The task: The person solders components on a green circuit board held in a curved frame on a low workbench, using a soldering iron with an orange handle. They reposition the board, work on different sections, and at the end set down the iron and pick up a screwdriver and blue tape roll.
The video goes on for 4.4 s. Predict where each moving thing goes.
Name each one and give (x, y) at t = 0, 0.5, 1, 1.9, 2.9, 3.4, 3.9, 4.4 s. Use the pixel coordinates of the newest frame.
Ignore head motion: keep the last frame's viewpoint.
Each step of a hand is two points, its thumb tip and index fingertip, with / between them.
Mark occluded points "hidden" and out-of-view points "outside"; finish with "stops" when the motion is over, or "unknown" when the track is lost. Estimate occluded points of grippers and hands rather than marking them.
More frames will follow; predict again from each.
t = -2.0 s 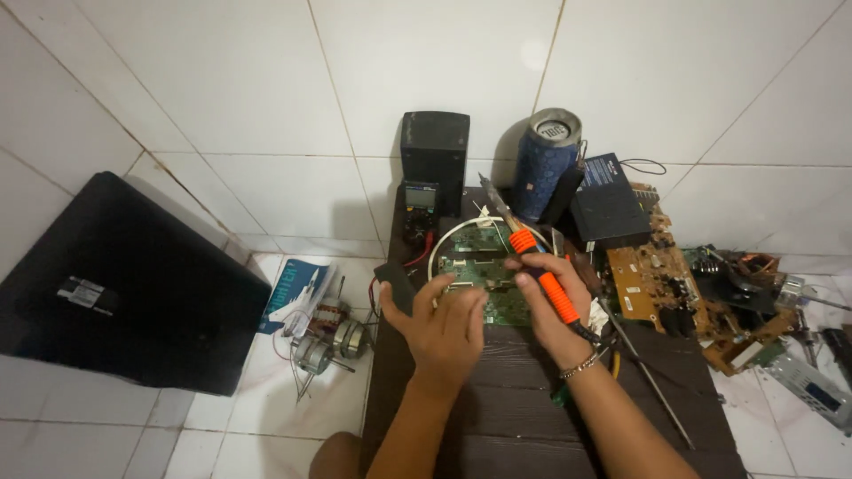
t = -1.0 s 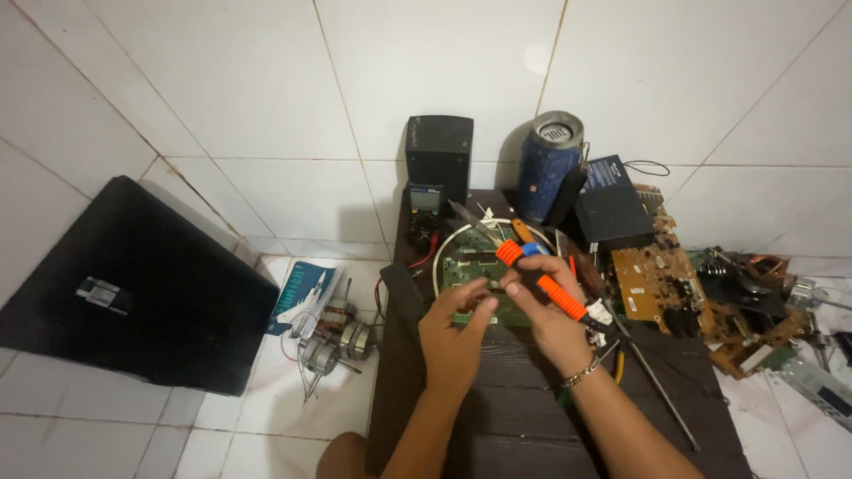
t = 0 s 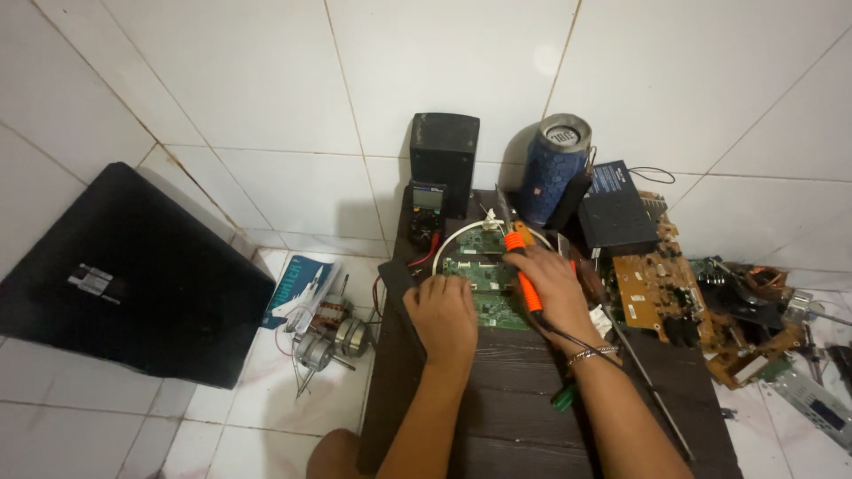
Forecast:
orange-handled soldering iron: (519, 259) (522, 260) (532, 257) (544, 242) (540, 255) stops
right hand: (510, 283)/(505, 257) (510, 280)/(506, 257) (523, 274)/(519, 254) (546, 235)/(543, 230) (543, 247)/(538, 246) (533, 251)/(529, 248) stops

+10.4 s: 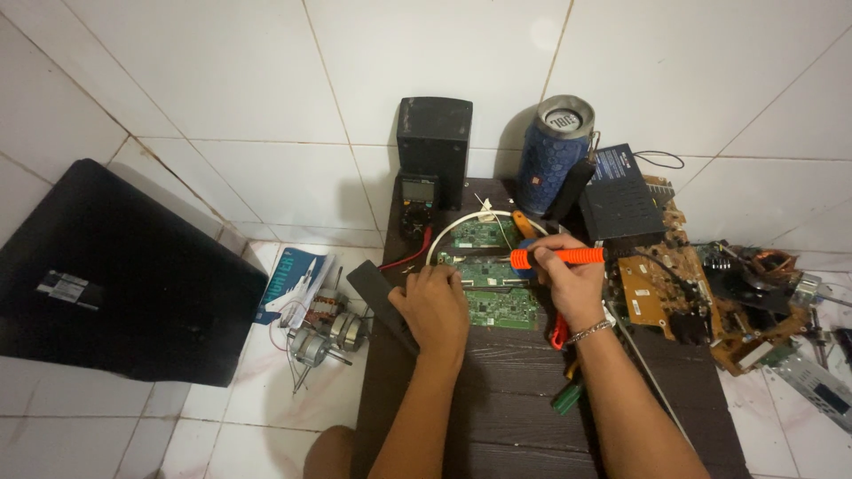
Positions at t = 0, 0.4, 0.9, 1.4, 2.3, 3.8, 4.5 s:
orange-handled soldering iron: (537, 258) (534, 262) (527, 269) (530, 267) (521, 274) (508, 300) (506, 298)
right hand: (537, 252)/(530, 248) (534, 255)/(531, 252) (523, 262)/(521, 261) (527, 260)/(525, 259) (514, 273)/(512, 270) (500, 303)/(491, 302) (497, 305)/(491, 305)

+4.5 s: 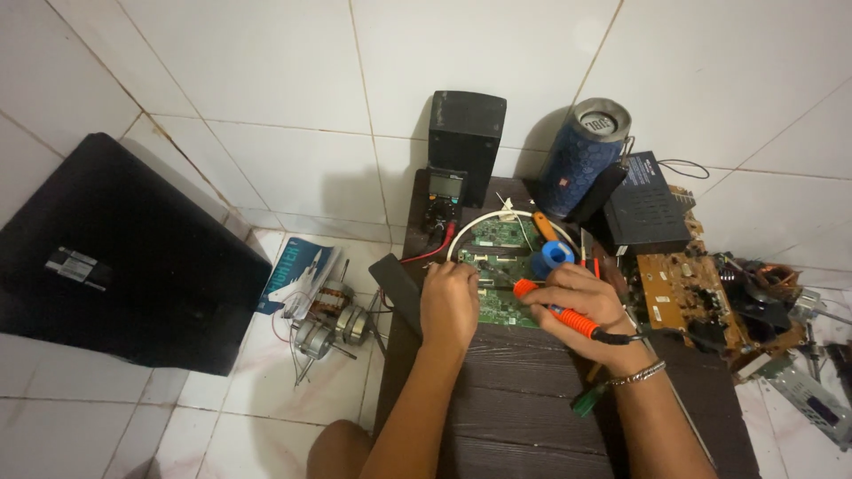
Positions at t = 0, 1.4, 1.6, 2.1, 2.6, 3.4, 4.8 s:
orange-handled soldering iron: (539, 297) (543, 296) (545, 294) (545, 293) (550, 291) (558, 284) (559, 284)
right hand: (530, 303)/(523, 302) (534, 300)/(527, 297) (536, 299)/(529, 297) (537, 298)/(530, 295) (542, 291)/(532, 289) (554, 282)/(547, 275) (556, 281)/(548, 276)

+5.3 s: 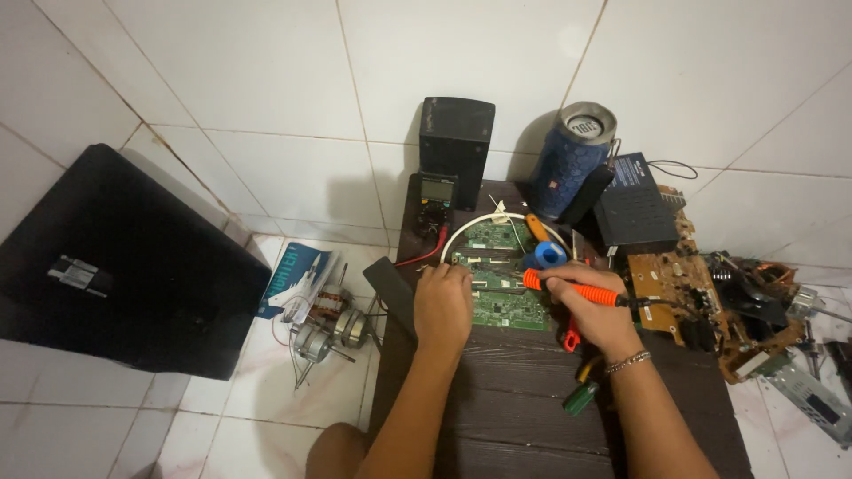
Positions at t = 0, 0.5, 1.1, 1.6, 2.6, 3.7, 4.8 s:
orange-handled soldering iron: (549, 285) (551, 287) (548, 288) (549, 288) (545, 292) (583, 281) (557, 279)
blue spool of solder wire: (547, 257) (547, 257) (547, 257) (547, 257) (547, 257) (547, 257) (504, 314)
left hand: (470, 274)/(468, 278) (470, 274)/(468, 277) (469, 274)/(468, 275) (475, 278)/(471, 277) (471, 274)/(469, 276) (474, 279)/(471, 276) (509, 338)/(487, 306)
right hand: (546, 280)/(540, 276) (550, 280)/(543, 275) (544, 283)/(536, 278) (545, 282)/(537, 279) (541, 286)/(536, 285) (591, 269)/(578, 268) (533, 314)/(542, 283)

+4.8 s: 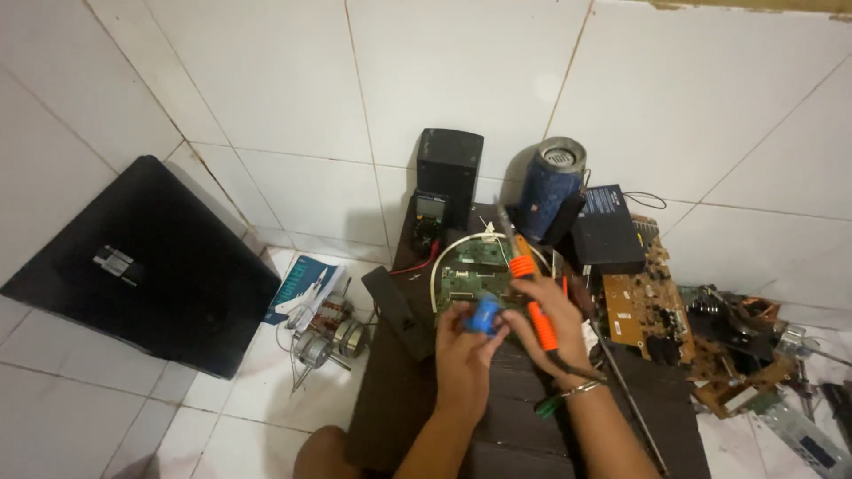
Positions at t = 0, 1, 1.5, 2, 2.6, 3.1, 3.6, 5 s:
orange-handled soldering iron: (527, 283) (548, 274) (536, 280) stops
blue spool of solder wire: (485, 317) (446, 298) (429, 289) stops
left hand: (487, 337)/(469, 308) (432, 277)/(433, 276) stops
right hand: (506, 313)/(514, 286) (553, 270)/(547, 261) (541, 269)/(536, 276) stops

